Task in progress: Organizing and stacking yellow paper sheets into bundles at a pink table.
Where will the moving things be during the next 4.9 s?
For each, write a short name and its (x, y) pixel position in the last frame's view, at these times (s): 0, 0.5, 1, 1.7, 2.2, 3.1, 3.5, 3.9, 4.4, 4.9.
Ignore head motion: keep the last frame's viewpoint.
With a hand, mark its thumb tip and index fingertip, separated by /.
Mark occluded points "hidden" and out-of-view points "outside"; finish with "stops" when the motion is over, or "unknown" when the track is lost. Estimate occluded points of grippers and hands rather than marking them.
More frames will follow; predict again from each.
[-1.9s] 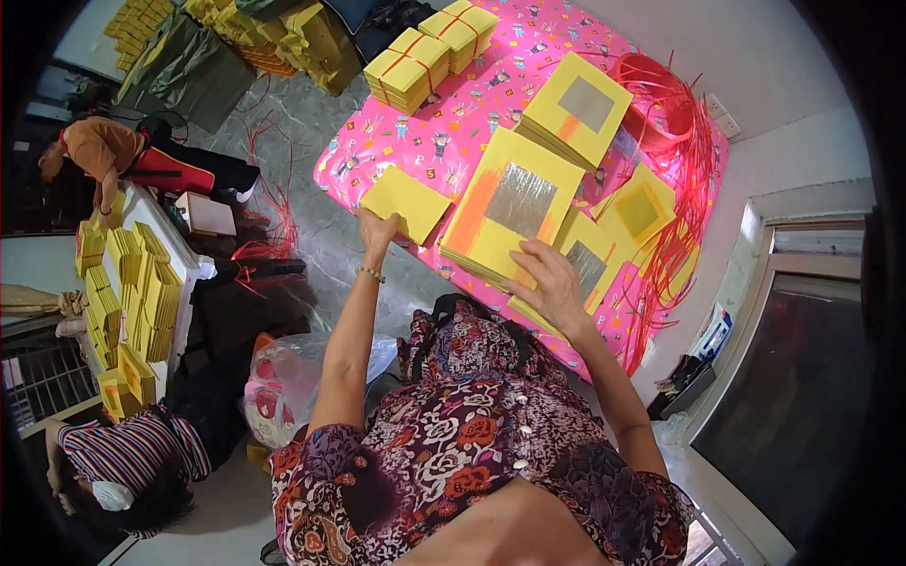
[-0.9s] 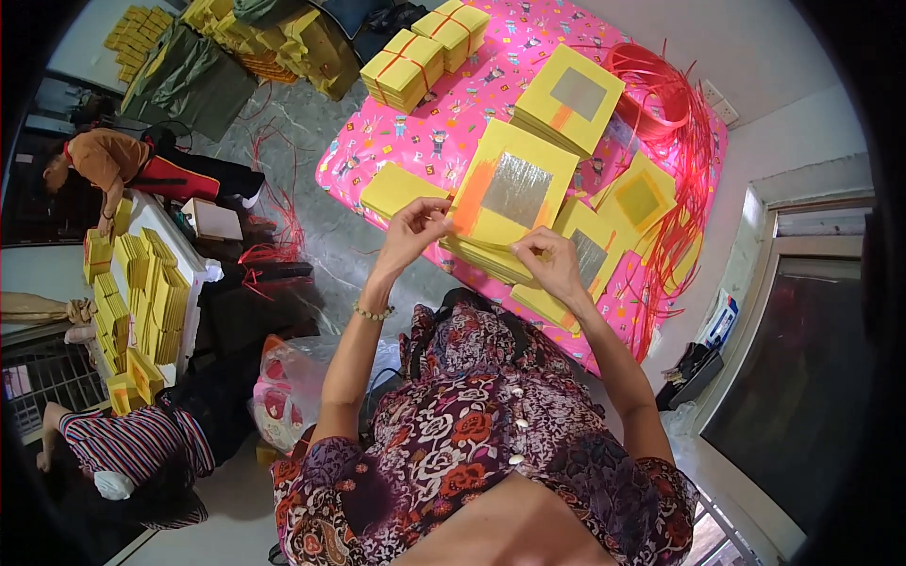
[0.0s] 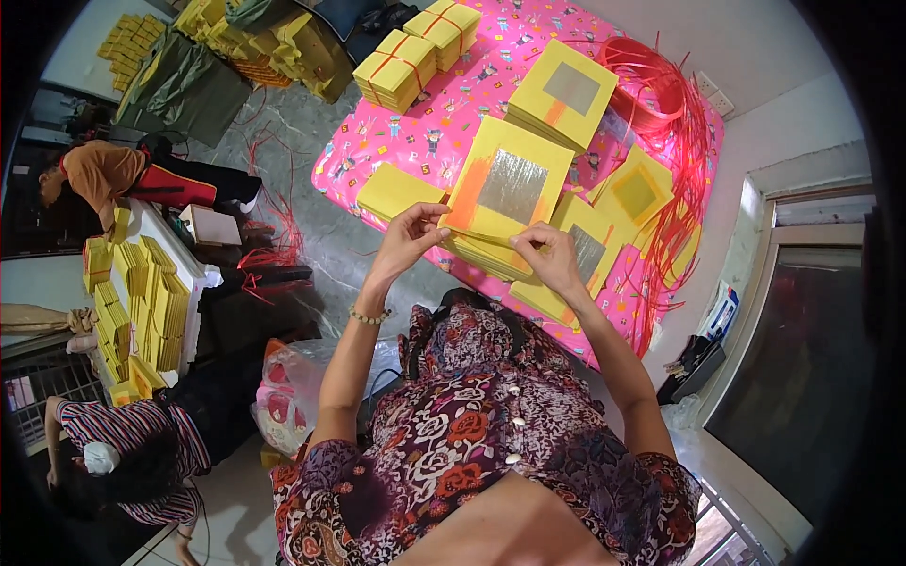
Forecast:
yellow paper sheets with silver foil: (508, 184) (516, 163) stops
left hand: (446, 230)/(448, 209) (493, 221)/(496, 187) (530, 221)/(533, 178) (531, 227)/(523, 180) (529, 229)/(520, 183) (526, 232)/(523, 186) (505, 176)/(491, 144) (500, 178)/(480, 144) stops
right hand: (514, 241)/(515, 241) (546, 159)/(548, 161) (544, 136)/(548, 136) (517, 142)/(519, 130) (516, 144)/(516, 130) (516, 146)/(516, 131) (513, 145)/(514, 130) (556, 159)/(577, 143) (542, 195)/(563, 179) (552, 180)/(578, 160)

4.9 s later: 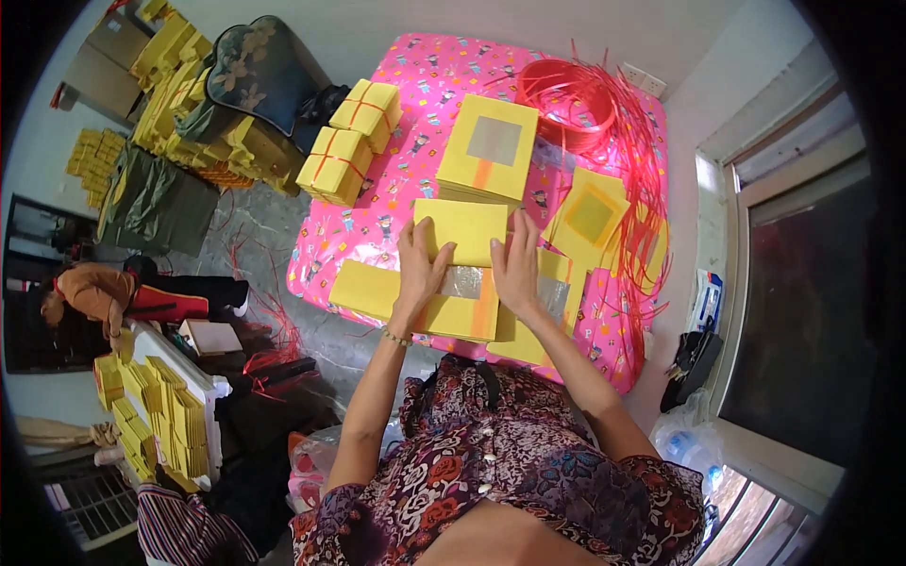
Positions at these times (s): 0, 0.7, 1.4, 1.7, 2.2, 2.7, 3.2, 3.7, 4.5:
yellow paper sheets with silver foil: (462, 231) (450, 235) (445, 236) (450, 233) (458, 236) (453, 234) (452, 233) (450, 241) (337, 273)
left hand: (450, 247)/(425, 220) (454, 243)/(437, 220) (493, 297)/(468, 253) (492, 301)/(465, 254) unknown
right hand: (499, 239)/(520, 211) (462, 214)/(460, 199) (466, 210)/(463, 195) (487, 284)/(475, 257) (489, 292)/(475, 256) (469, 303)/(453, 262) (473, 297)/(457, 262) (487, 265)/(483, 246) (479, 296)/(475, 276)

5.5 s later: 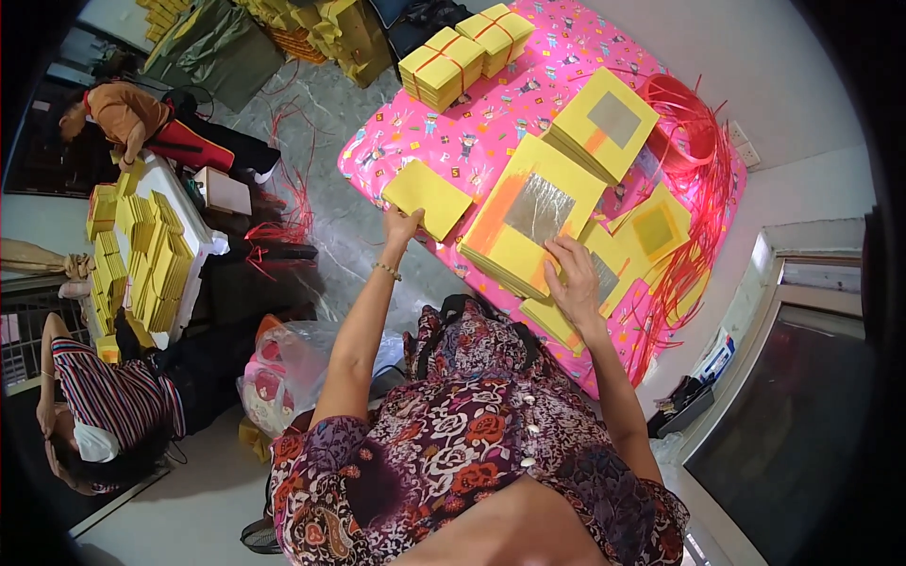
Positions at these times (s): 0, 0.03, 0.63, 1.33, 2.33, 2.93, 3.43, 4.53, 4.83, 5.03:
yellow paper sheets with silver foil: (535, 211) (535, 211) (535, 211) (535, 211) (547, 211) (547, 211) (547, 211) (553, 206) stops
left hand: (422, 209)/(409, 204) (422, 210)/(407, 205) (420, 208)/(406, 206) (424, 211)/(397, 184) (479, 249)/(479, 223) (480, 245)/(478, 226) (480, 241)/(478, 227) (482, 246)/(484, 210) (498, 235)/(490, 209) (503, 232)/(495, 205)
right hand: (549, 265)/(552, 245) (549, 264)/(552, 245) (549, 264)/(551, 246) (527, 286)/(535, 262) (536, 263)/(536, 262) (535, 261)/(536, 262) stops

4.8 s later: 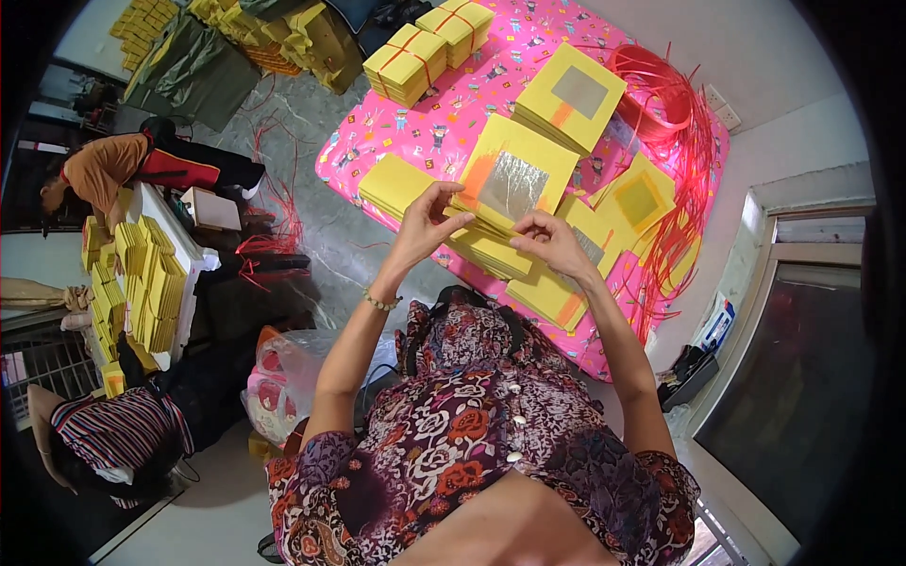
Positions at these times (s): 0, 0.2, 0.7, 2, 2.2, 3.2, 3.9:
yellow paper sheets with silver foil: (514, 178) (513, 178) (512, 179) (518, 158) stops
left hand: (472, 218)/(462, 194) (476, 214)/(466, 189) (473, 218)/(464, 193) (528, 216)/(536, 180) (528, 215)/(537, 180) (523, 226)/(527, 181) (522, 231)/(525, 181)
right hand: (511, 243)/(516, 235) (513, 239)/(515, 235) (513, 237)/(513, 237) (542, 140)/(544, 135) (533, 135)/(535, 130) (518, 141)/(524, 131) (517, 141)/(523, 130)

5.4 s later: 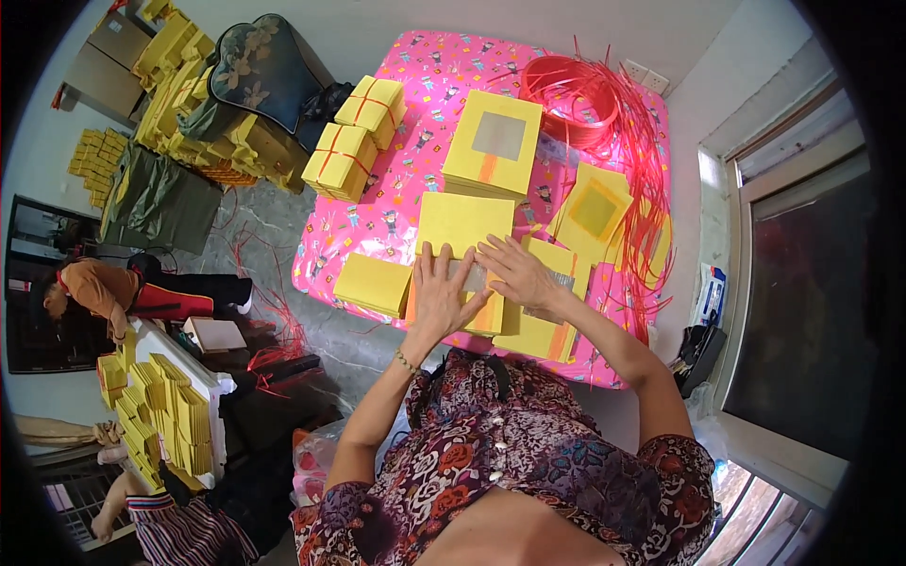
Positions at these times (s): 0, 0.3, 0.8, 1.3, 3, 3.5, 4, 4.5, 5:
yellow paper sheets with silver foil: (466, 225) (465, 226) (466, 227) (459, 227) (361, 254) (364, 283) stops
left hand: (487, 290)/(471, 249) (488, 292)/(472, 250) (488, 291)/(470, 250) (488, 290)/(471, 247) (389, 255)/(374, 243) (367, 288)/(363, 283) (378, 289)/(373, 287) (380, 292)/(340, 287) (403, 297)/(356, 281)
right hand: (492, 284)/(479, 256) (493, 281)/(483, 255) (501, 257)/(511, 243) (497, 293)/(481, 262) (480, 338)/(464, 336) outside (503, 378)/(496, 371) (488, 332)/(486, 312) (488, 333)/(487, 311)

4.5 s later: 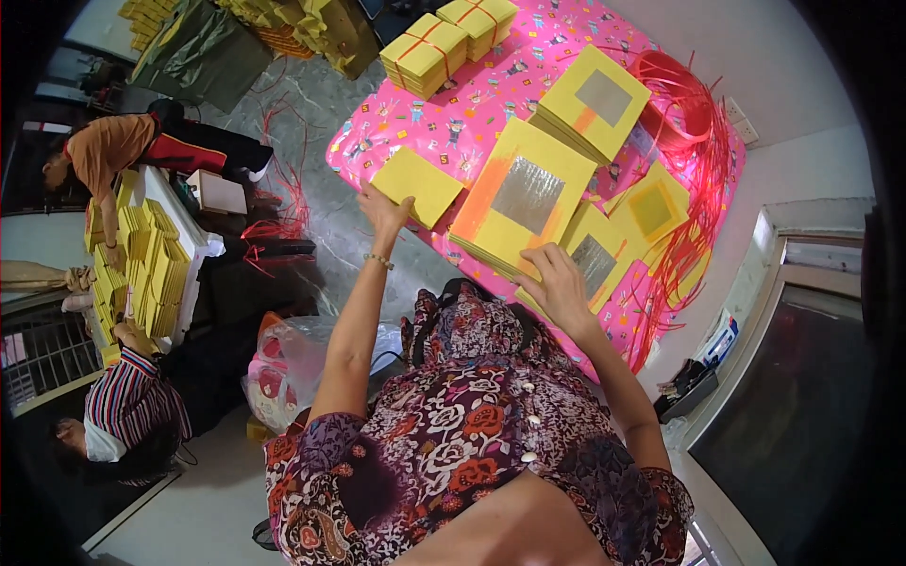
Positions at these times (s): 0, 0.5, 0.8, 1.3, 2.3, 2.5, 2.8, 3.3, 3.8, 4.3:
yellow paper sheets with silver foil: (524, 197) (524, 197) (524, 197) (526, 194) (527, 191) (527, 191) (526, 191) (532, 186) (541, 159) (539, 162)
left hand: (411, 199)/(371, 180) (435, 212)/(391, 180) (426, 203)/(390, 175) (456, 230)/(454, 202) (471, 242)/(470, 214) (471, 243)/(469, 215) (472, 244)/(469, 215) (477, 219)/(470, 192) (544, 230)/(553, 182) (546, 230)/(550, 182)
right hand: (520, 279)/(527, 257) (519, 279)/(527, 257) (519, 276)/(525, 258) (524, 262)/(529, 260) (528, 253)/(531, 255) (527, 253)/(531, 255) (528, 253)/(530, 255) (539, 234)/(543, 235) (570, 148)/(573, 150) (544, 140)/(545, 137)

